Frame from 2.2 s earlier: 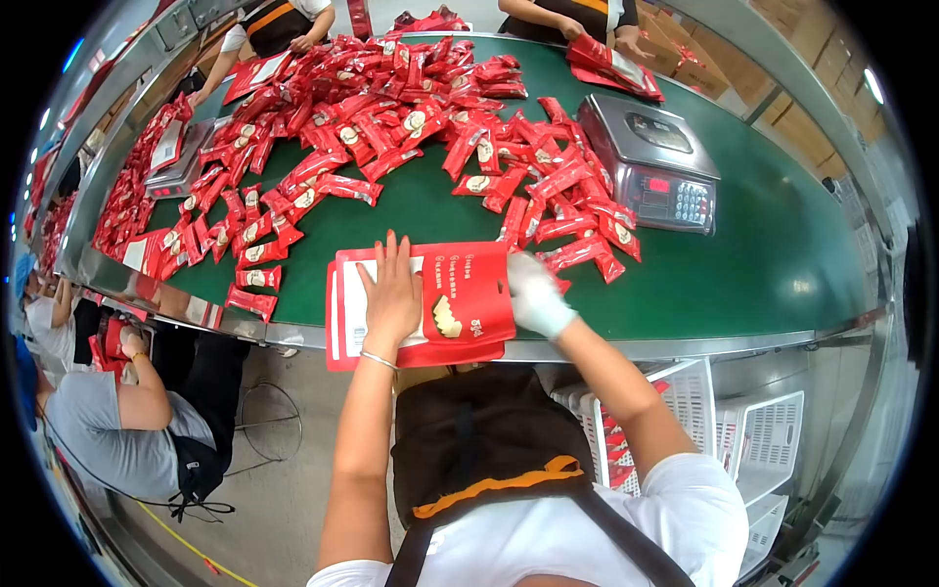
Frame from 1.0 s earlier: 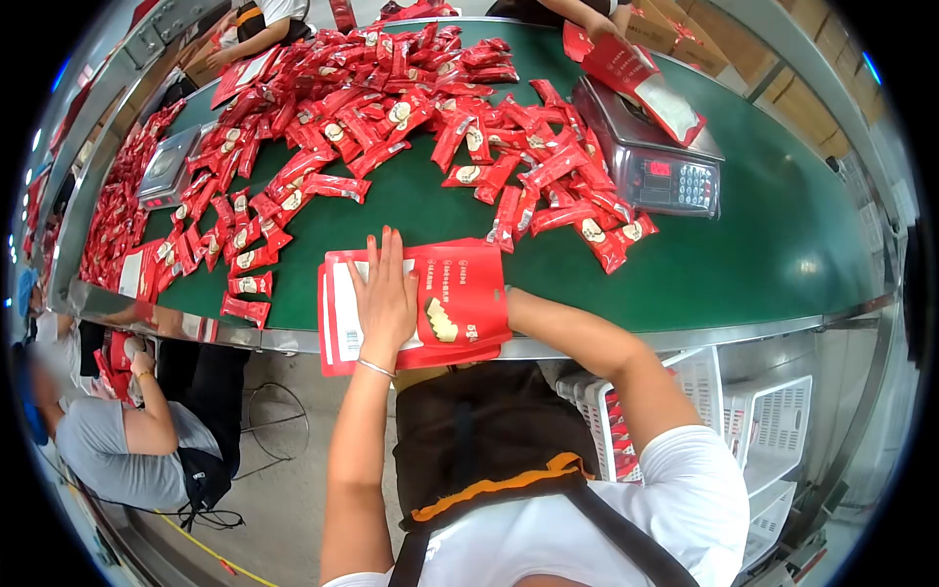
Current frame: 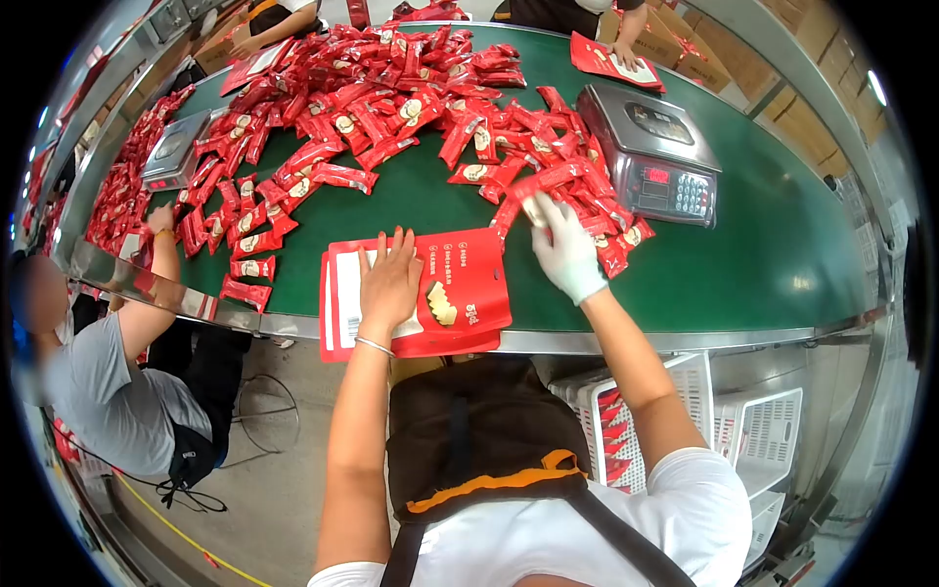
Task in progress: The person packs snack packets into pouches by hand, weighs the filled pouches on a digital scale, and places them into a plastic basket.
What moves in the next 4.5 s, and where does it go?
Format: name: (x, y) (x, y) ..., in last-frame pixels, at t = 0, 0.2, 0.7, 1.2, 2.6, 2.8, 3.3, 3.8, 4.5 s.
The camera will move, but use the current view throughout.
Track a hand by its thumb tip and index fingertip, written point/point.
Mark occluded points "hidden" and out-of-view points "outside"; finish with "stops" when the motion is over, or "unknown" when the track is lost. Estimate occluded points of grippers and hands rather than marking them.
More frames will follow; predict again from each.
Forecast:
red snack pouch: (421, 286) (422, 289) (420, 286) (423, 290) hidden (418, 288) (423, 294) (418, 297) (444, 266)
bunch of red snack packets: (521, 210) (485, 222) (548, 273) (530, 282) hidden hidden hidden hidden hidden
right hand: (541, 230)/(541, 191) (514, 215)/(484, 195) (568, 291)/(565, 249) (557, 308)/(541, 273) (522, 252)/(510, 237) (581, 253)/(572, 222) (453, 286)/(435, 279) (430, 273)/(413, 262) (479, 261)/(476, 236)

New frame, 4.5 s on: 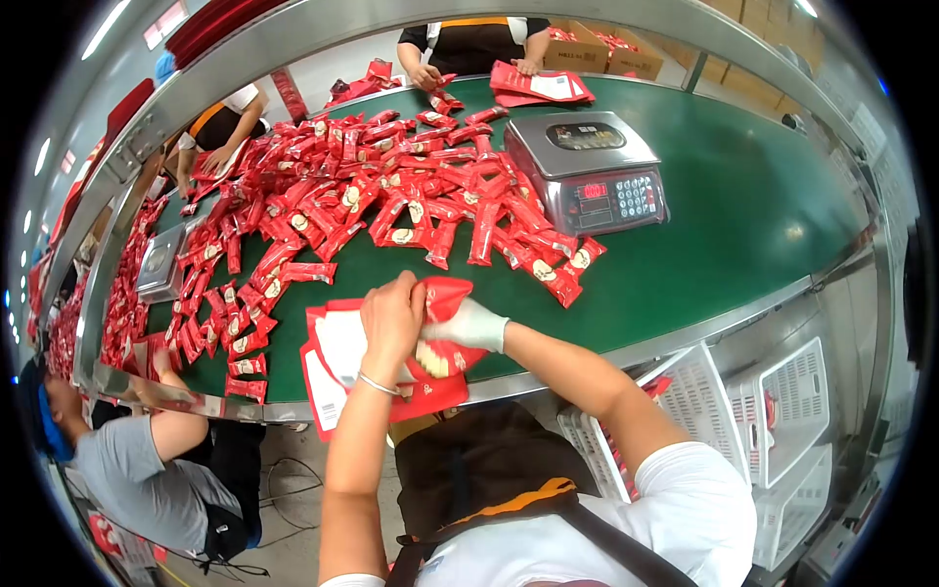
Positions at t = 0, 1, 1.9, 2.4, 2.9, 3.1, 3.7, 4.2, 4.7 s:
red snack pouch: (403, 335) (615, 157) (614, 151) (739, 404) (651, 425) (646, 394) hidden hidden hidden
red snack pouch: (374, 396) (374, 396) (374, 396) (374, 396) (374, 396) (374, 396) (374, 396) (355, 368) (357, 368)
bunch of red snack packets: hidden hidden hidden hidden hidden hidden (438, 245) (438, 245) (410, 236)
left hand: (418, 287)/(409, 283) (467, 395)/(445, 358) (448, 385)/(440, 352) (442, 376)/(438, 346) (445, 380)/(442, 348) (443, 381)/(440, 348) (444, 380)/(436, 348) (433, 393)/(418, 361) (415, 381)/(404, 365)
right hand: (421, 327)/(417, 304) (653, 251)/(644, 251) (658, 178)/(631, 186) (771, 399)/(768, 387) (654, 411)/(652, 414) (648, 390)/(639, 398) (609, 295)/(623, 270) (526, 279)/(536, 254) (415, 240)/(393, 222)

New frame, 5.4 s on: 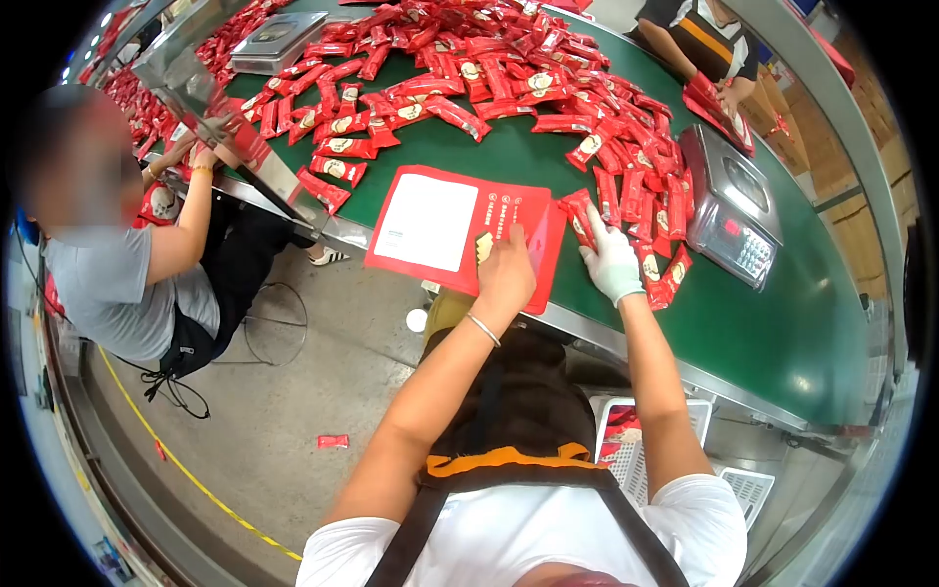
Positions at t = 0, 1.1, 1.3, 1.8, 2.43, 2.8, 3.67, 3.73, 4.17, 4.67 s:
red snack pouch: (467, 232) (514, 247) (512, 234) (500, 237) stops
bunch of red snack packets: (663, 279) (663, 279) (663, 279) (663, 279) (685, 267) (662, 276) hidden hidden hidden hidden
left hand: (525, 259)/(514, 232) (506, 207)/(501, 208) (501, 192)/(498, 194) (506, 218)/(503, 173) unknown
right hand: (586, 249)/(593, 204) (529, 251)/(517, 227) (530, 250)/(518, 226) (523, 244)/(518, 219) (676, 274)/(694, 256) (662, 296)/(683, 267) (628, 187)/(633, 171) (629, 186)/(636, 169) (606, 219)/(621, 190) (547, 226)/(533, 211)

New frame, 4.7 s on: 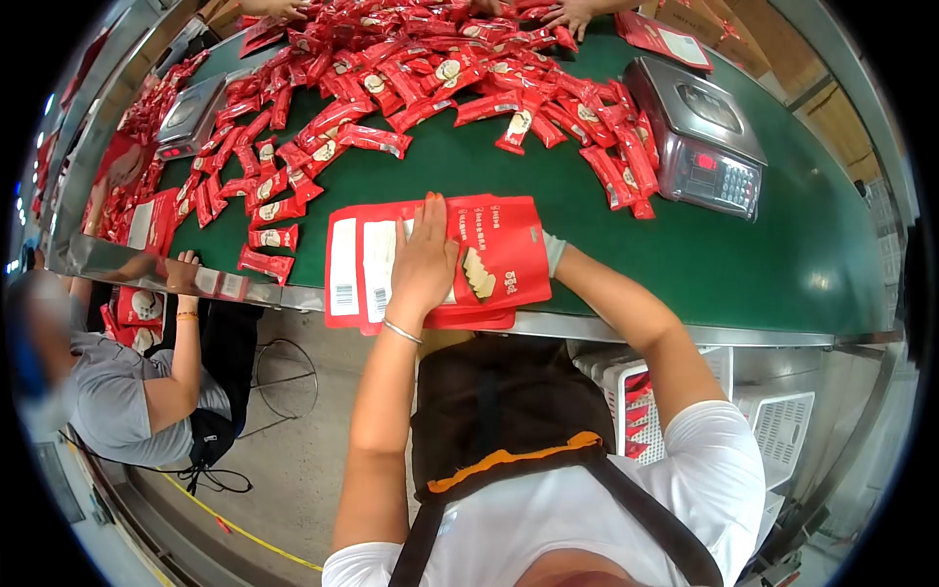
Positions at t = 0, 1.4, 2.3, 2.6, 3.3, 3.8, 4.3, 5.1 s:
red snack pouch: (455, 260) (451, 259) (449, 257) (490, 231) (735, 138) (735, 138) (736, 138) (664, 427)
left hand: (453, 235)/(435, 194) (460, 239)/(446, 200) (479, 207)/(478, 197) (540, 167)/(542, 153) (556, 293)/(546, 264) unknown
right hand: (494, 229)/(475, 217) (496, 250)/(477, 232) (527, 226)/(527, 199) (543, 227)/(532, 202) (767, 240)/(746, 236) (738, 273)/(726, 277) (767, 157)/(758, 156) (672, 419)/(668, 424)

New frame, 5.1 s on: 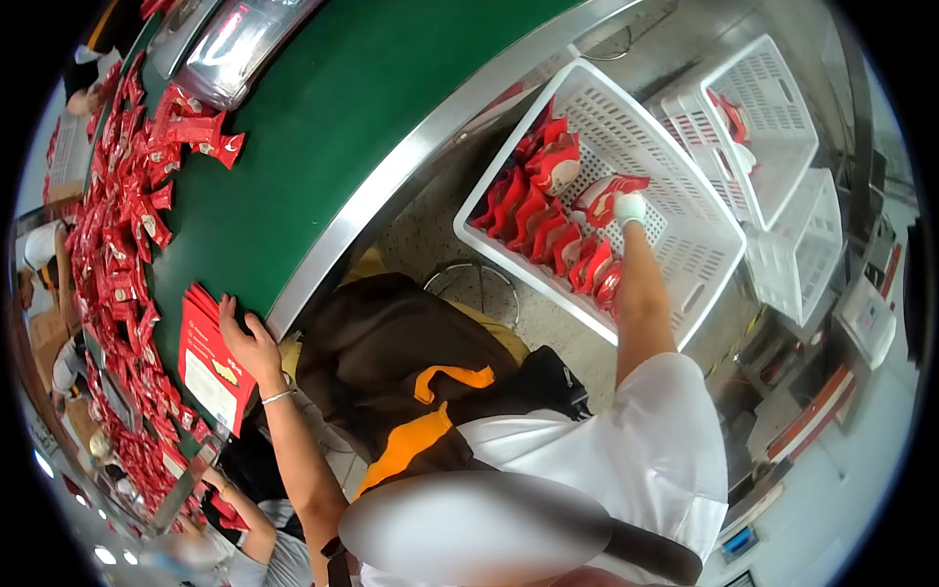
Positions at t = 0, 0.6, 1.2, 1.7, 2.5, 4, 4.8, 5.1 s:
red snack pouch: (612, 198) (564, 195) hidden hidden hidden hidden hidden hidden
red snack pouch: (214, 360) (214, 360) (214, 360) (214, 360) (214, 360) (220, 365) (228, 349) (229, 347)
bunch of red snack packets: hidden hidden hidden hidden hidden (236, 247) (225, 214) (233, 205)
left hand: (245, 311)/(232, 296) (244, 315)/(230, 302) (159, 359)/(152, 359) (114, 262)/(112, 260) (167, 215)/(154, 201) (178, 382)/(162, 383) (244, 360)/(223, 344) (246, 356)/(224, 339)
right hand: (612, 184)/(615, 190) (583, 164)/(576, 161) (135, 165)/(127, 137) (157, 135)/(150, 141) (123, 202)/(114, 191) (266, 248)/(237, 218) (223, 242)/(200, 201) (251, 233)/(215, 195)

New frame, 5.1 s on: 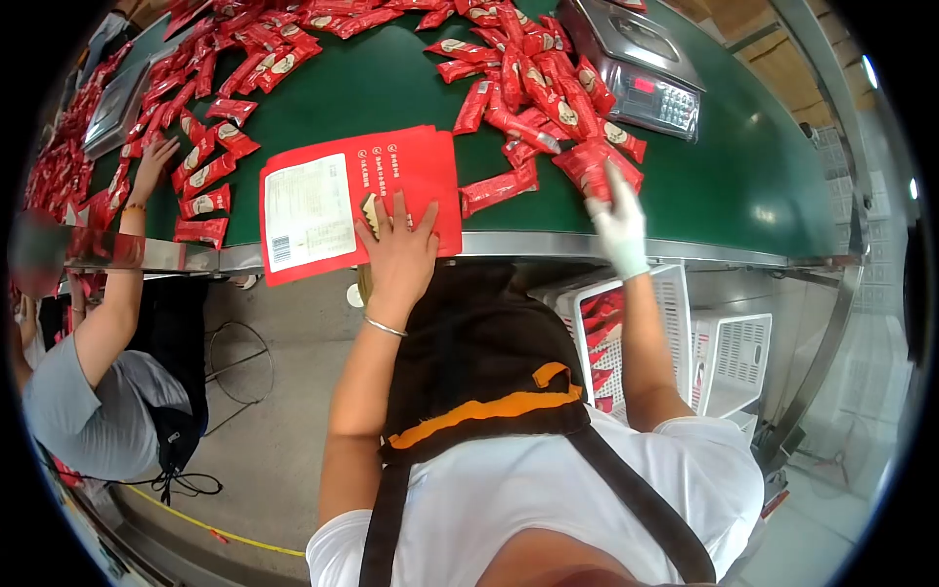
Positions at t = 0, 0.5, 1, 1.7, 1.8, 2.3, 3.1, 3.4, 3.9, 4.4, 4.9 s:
red snack pouch: (359, 203) (353, 200) (350, 199) (351, 201) (350, 200) (386, 208) stops
bunch of red snack packets: (594, 166) (600, 161) (490, 135) (479, 172) (445, 178) hidden hidden hidden hidden hidden hidden
red snack packet: hidden hidden (615, 164) (615, 164) (615, 164) (615, 164) (615, 164) (615, 164) (610, 166) (509, 134) hidden
left hand: (432, 232)/(433, 198) (422, 219)/(417, 198) (420, 191)/(397, 186) (423, 196)/(414, 198) (419, 195)/(412, 198) (481, 195)/(469, 202) (363, 149)/(361, 139) (362, 173)/(343, 140) (361, 171)/(345, 138) unknown
right hand: (595, 192)/(612, 156) (597, 188)/(610, 149) (513, 159)/(500, 126) (502, 203)/(490, 160) (484, 202)/(467, 162) (423, 216)/(402, 202) (406, 210)/(391, 198) (406, 213)/(391, 202) (617, 181)/(620, 155) (543, 171)/(527, 134) (419, 206)/(399, 194)

